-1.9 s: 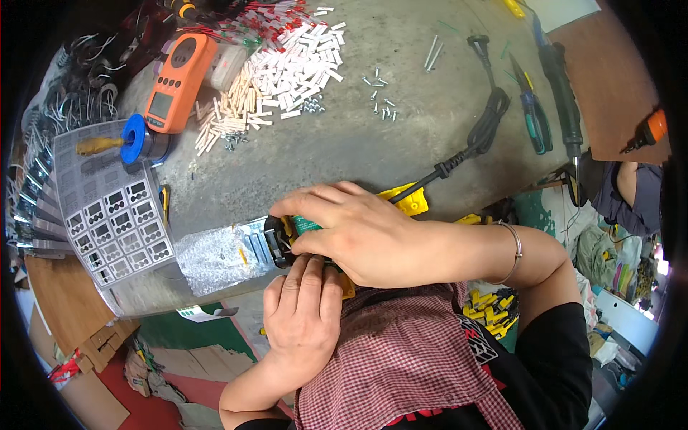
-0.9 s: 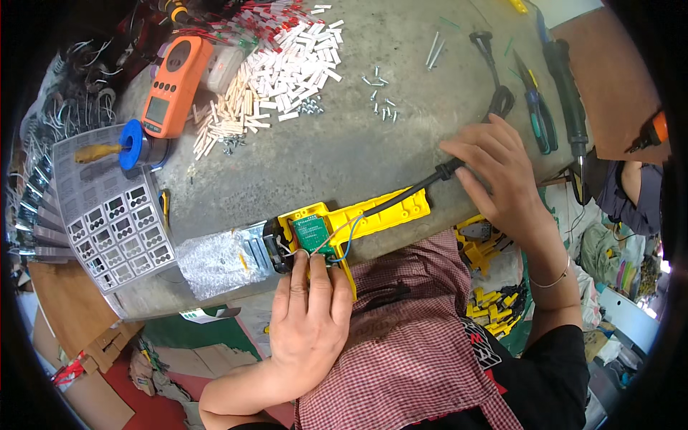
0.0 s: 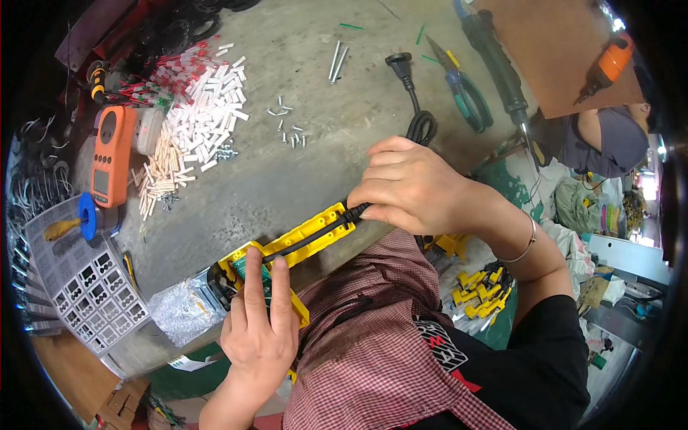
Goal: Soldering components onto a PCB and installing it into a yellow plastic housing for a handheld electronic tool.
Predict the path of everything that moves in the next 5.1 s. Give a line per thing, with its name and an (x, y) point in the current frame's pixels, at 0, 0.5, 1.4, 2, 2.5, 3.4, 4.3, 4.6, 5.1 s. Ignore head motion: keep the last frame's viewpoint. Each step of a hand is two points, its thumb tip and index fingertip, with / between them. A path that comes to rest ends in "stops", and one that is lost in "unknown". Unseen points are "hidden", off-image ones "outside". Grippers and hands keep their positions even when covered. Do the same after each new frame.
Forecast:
yellow pipe welding tool with metal plate and cord: (239, 274) (235, 269) (241, 270) (239, 272) (238, 270) (232, 285) (219, 299) (219, 294) (230, 281)
yellow plastic housing cover: hidden outside outside (497, 135) (320, 309) (230, 309) (248, 306) (241, 296) (253, 279)
left hand: (273, 298)/(274, 255) (277, 305)/(276, 257) (295, 304)/(285, 264) (288, 298)/(288, 252) (294, 290)/(286, 246) (287, 328)/(261, 308) (245, 299)/(188, 268) (224, 295)/(190, 267) (237, 265)/(230, 243)
right hand: (368, 219)/(360, 202) (366, 221)/(356, 203) outside (447, 142)/(419, 128) (301, 226)/(309, 205) (297, 290)/(258, 274) (245, 274)/(204, 221) (284, 194)/(280, 189) (279, 222)/(287, 212)

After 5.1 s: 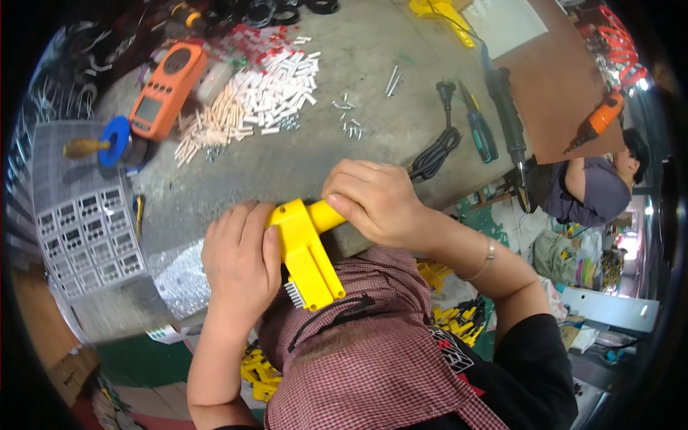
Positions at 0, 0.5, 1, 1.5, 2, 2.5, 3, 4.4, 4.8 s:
yellow pipe welding tool with metal plate and cord: (282, 234) (281, 231) (287, 235) (287, 235) (287, 235) (287, 235) (287, 235) (347, 211) (345, 213)
yellow plastic housing cover: (303, 239) (306, 244) (306, 248) (306, 248) (306, 248) (306, 248) (306, 248) (351, 209) (348, 209)
long silver screw: (391, 80) (391, 80) (391, 80) (391, 80) (391, 80) (391, 80) (391, 80) hidden (412, 148)
long silver screw: (394, 85) (394, 85) (394, 85) (394, 85) (394, 85) (394, 85) (394, 85) hidden (426, 153)
left hand: (274, 230)/(272, 208) (261, 236)/(263, 221) (319, 115)/(320, 103) (267, 210)/(274, 199) (272, 225)/(281, 211) (336, 139)/(339, 133) (304, 155)/(317, 143) (345, 241)/(345, 212) (354, 230)/(358, 180)
right hand: (332, 195)/(337, 189) (346, 148)/(353, 151) (360, 114)/(356, 98) (348, 96)/(347, 91) (377, 201)/(371, 194) (387, 225)/(387, 217) (357, 141)/(360, 130) (379, 85)/(372, 74) (419, 130)/(412, 123)

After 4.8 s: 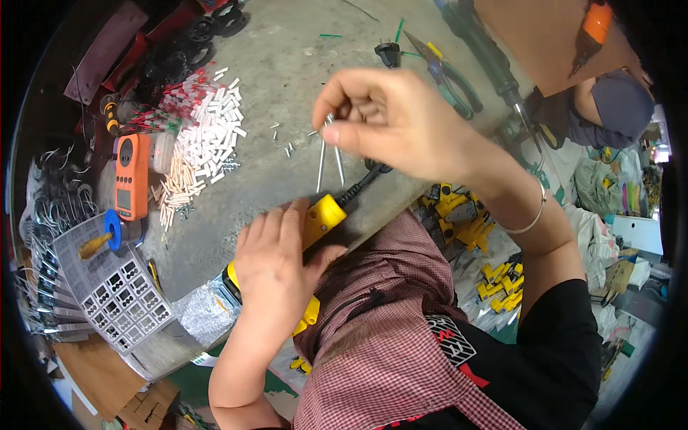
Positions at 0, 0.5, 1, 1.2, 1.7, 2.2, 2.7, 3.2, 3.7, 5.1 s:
yellow pipe welding tool with metal plate and cord: (306, 231) (249, 272) (282, 262) (293, 247) (277, 254) (297, 241) (308, 233) (246, 271) (271, 271) (277, 262)
yellow plastic housing cover: (314, 224) (276, 277) (288, 286) (295, 289) (285, 279) (304, 235) (312, 230) (310, 224) (263, 259) (279, 255)
dark green electric screwdriver: (484, 52) (484, 52) (484, 52) (484, 52) (484, 52) (484, 52) (482, 46) (404, 145) (333, 208) (297, 276)
long silver screw: (321, 161) (213, 265) hidden hidden hidden hidden hidden hidden hidden hidden
long silver screw: (339, 161) (301, 253) (287, 264) hidden hidden hidden hidden hidden hidden hidden
left hand: (323, 244)/(303, 198) (222, 265)/(214, 249) (267, 241)/(280, 215) (280, 242)/(289, 216) (280, 241)/(265, 224) (301, 250)/(290, 221) (308, 252)/(293, 222) (317, 244)/(301, 213) (332, 246)/(312, 215) (321, 309)/(311, 281)
right hand: (326, 136)/(322, 127) (314, 247)/(308, 230) (303, 255)/(313, 248) (296, 269)/(299, 259) (326, 221)/(326, 185) (356, 182)/(351, 139) (486, 60)/(493, 39) (427, 192)/(314, 101) (290, 333)/(280, 165) (273, 398)/(205, 198)

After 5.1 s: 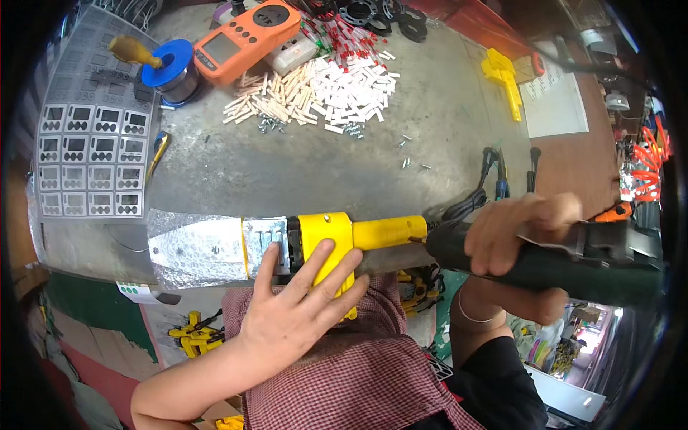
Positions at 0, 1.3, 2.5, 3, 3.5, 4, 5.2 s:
yellow pipe welding tool with metal plate and cord: (305, 242) (321, 197) (321, 203) (315, 237) (310, 246) stops
yellow plastic housing cover: (331, 239) (346, 193) (348, 195) (345, 237) (338, 258) stops
dark green electric screwdriver: (543, 263) (411, 396) (442, 348) (530, 246) (475, 202) (462, 196) (473, 216)
left hand: (333, 309)/(354, 280) (342, 265)/(371, 227) (355, 272)/(370, 240) (359, 324)/(354, 276) (314, 290)/(301, 225) stops
right hand: (553, 319)/(536, 199) outside/(447, 361) (456, 415)/(454, 349) (612, 274)/(588, 181) (521, 186)/(499, 168) (510, 178)/(483, 164) (526, 196)/(502, 180)

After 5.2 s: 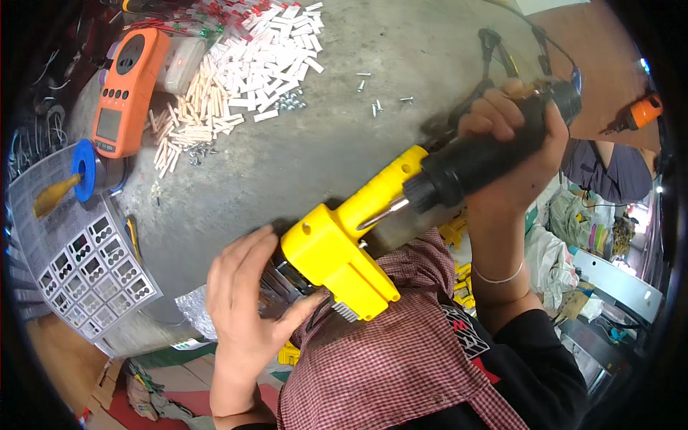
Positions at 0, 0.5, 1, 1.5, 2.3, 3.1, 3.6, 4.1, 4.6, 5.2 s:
yellow pipe welding tool with metal plate and cord: (297, 254) (295, 256) (299, 255) (301, 252) (289, 259) (284, 263) (289, 262) (288, 263) (286, 263) (299, 263)
yellow plastic housing cover: (335, 254) (335, 251) (339, 252) (337, 251) (306, 250) (322, 264) (326, 263) (328, 261) (327, 266) (333, 263)
dark green electric screwdriver: (489, 150) (480, 168) (477, 180) (487, 182) (531, 65) stops
orange pneumatic screwdriver: (642, 113) (642, 113) (642, 113) (642, 113) hidden (508, 121) (475, 135) (473, 132) (457, 122) (436, 126)
left hand: (326, 297)/(281, 248) (325, 290)/(266, 249) (334, 291)/(273, 246) (329, 289)/(273, 247) (291, 290)/(239, 252) (312, 294)/(256, 256) (317, 295)/(263, 256) (315, 295)/(263, 255) (312, 296)/(262, 261) (326, 297)/(269, 258)
right hand: (555, 106)/(516, 89) (536, 130)/(502, 115) (555, 140)/(525, 126) (563, 143)/(533, 134) (620, 106)/(639, 117) (525, 86)/(486, 68) (497, 100)/(465, 88) (490, 101)/(460, 88) (470, 85)/(445, 91) (483, 87)/(462, 96)

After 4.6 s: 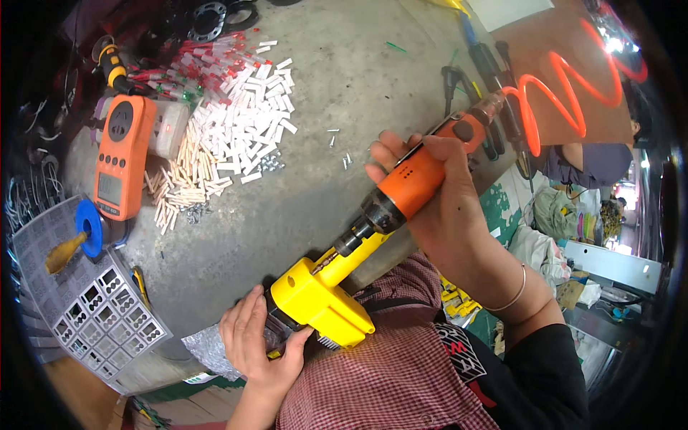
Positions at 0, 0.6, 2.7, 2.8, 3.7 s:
yellow pipe welding tool with metal plate and cord: (282, 299) (293, 299) (274, 312) (302, 299) (320, 329)
yellow plastic housing cover: (318, 299) (323, 296) (252, 281) (283, 260) (323, 294)
orange pneumatic screwdriver: (414, 181) (386, 195) hidden (643, 150) (635, 152)
left hand: (308, 325)/(261, 299) (319, 325)/(268, 297) (274, 354)/(259, 323) (289, 351)/(272, 317) (294, 370)/(274, 342)
right hand: (430, 134)/(409, 137) (443, 133)/(425, 140) unknown

